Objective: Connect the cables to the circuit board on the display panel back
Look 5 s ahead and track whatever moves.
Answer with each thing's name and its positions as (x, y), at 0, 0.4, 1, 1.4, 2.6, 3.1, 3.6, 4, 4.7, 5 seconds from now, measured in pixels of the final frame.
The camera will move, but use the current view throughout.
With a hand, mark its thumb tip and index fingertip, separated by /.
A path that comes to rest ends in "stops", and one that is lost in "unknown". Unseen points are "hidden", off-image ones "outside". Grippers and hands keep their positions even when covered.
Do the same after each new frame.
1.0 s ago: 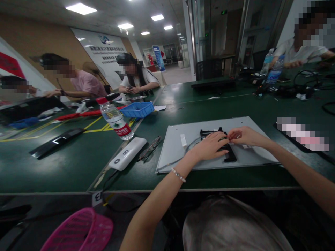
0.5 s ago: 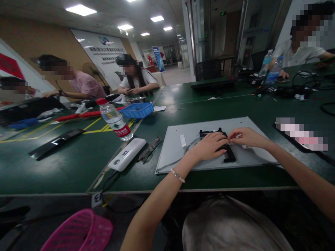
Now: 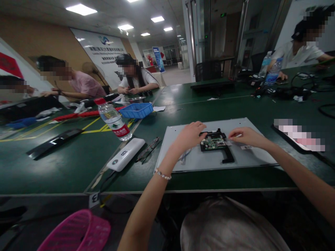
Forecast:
long white tape strip: (182, 142) (182, 143) (182, 144) (183, 146) (187, 150) (186, 150) (186, 150) (186, 149) (188, 151) (187, 151)
left hand: (206, 134)/(207, 129) (182, 137)/(183, 130) (181, 135)/(183, 135) (181, 143)/(183, 136) (187, 154)/(188, 151) (189, 158)/(188, 149) stops
right hand: (232, 139)/(229, 140) (232, 139)/(229, 140) (233, 137)/(229, 138) (232, 138)/(229, 139) (197, 167)/(188, 156) (194, 171)/(188, 160) (197, 173)/(191, 159) (198, 171)/(190, 159) (199, 170)/(191, 159) (200, 169)/(191, 160)

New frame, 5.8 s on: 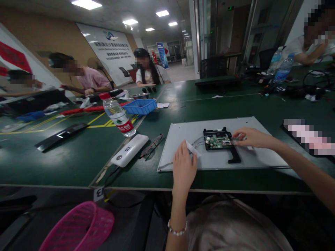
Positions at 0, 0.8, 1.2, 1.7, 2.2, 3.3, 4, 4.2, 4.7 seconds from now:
long white tape strip: (192, 149) (190, 145) (189, 144) (185, 140) (181, 137) stops
short translucent tape strip: (233, 142) hidden hidden hidden hidden hidden hidden hidden (238, 133)
left hand: (194, 155)/(187, 141) (199, 156)/(201, 154) (198, 155)/(200, 157) (189, 144)/(192, 144) (184, 146)/(185, 148) (204, 131)/(206, 130) (204, 131)/(206, 130) (204, 131)/(207, 129) (213, 130)/(215, 126)
right hand: (236, 143)/(233, 140) (234, 131)/(232, 127) (221, 129)/(220, 131) (227, 123)/(221, 123) (233, 126)/(229, 126) (222, 125)/(221, 126) (222, 130)/(220, 133) (222, 131)/(220, 133) (240, 134)/(237, 130)

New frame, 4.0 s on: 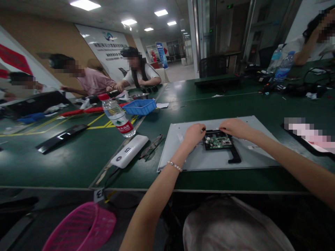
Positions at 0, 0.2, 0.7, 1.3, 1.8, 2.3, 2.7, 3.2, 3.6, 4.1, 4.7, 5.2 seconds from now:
long white tape strip: (181, 138) (181, 138) (181, 138) (181, 138) (181, 138) (181, 138) (181, 138) (183, 141) (187, 140) (193, 146) (192, 147) (194, 149)
short translucent tape strip: hidden hidden (238, 133) (237, 136) (235, 141) stops
left hand: (204, 131)/(206, 130) (204, 131)/(206, 128) (212, 130)/(215, 126) (229, 150)/(232, 139) (231, 152)/(235, 141) (231, 151)/(233, 142) (219, 135)/(219, 127) (181, 136)/(184, 132) (181, 134)/(182, 133) (186, 139)/(186, 139) (193, 151)/(195, 148) (195, 150)/(193, 146)
right hand: (222, 130)/(220, 132) (222, 130)/(220, 132) (240, 133)/(236, 129) (239, 137)/(239, 136) (234, 142)/(234, 141) (235, 142)/(233, 141) (236, 137)/(233, 137) (234, 138)/(232, 139) (238, 139)/(235, 139) (213, 158)/(203, 148) (197, 183)/(193, 159) (198, 185)/(193, 161)

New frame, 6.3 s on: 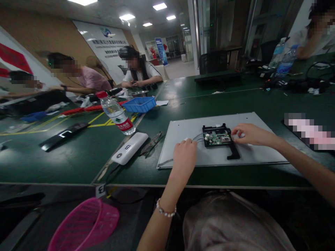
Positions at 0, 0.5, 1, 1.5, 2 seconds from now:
long white tape strip: (188, 139) (185, 127) hidden hidden hidden
short translucent tape strip: (234, 138) (243, 133) hidden hidden hidden
left hand: (193, 146)/(194, 149) (182, 133)/(181, 137) (194, 123)/(193, 118) (196, 121)/(194, 115) (191, 116)/(191, 111)
right hand: (234, 140)/(233, 138) (243, 131)/(243, 130) (228, 124)/(225, 117) (224, 120)/(221, 114) (221, 118)/(218, 112)

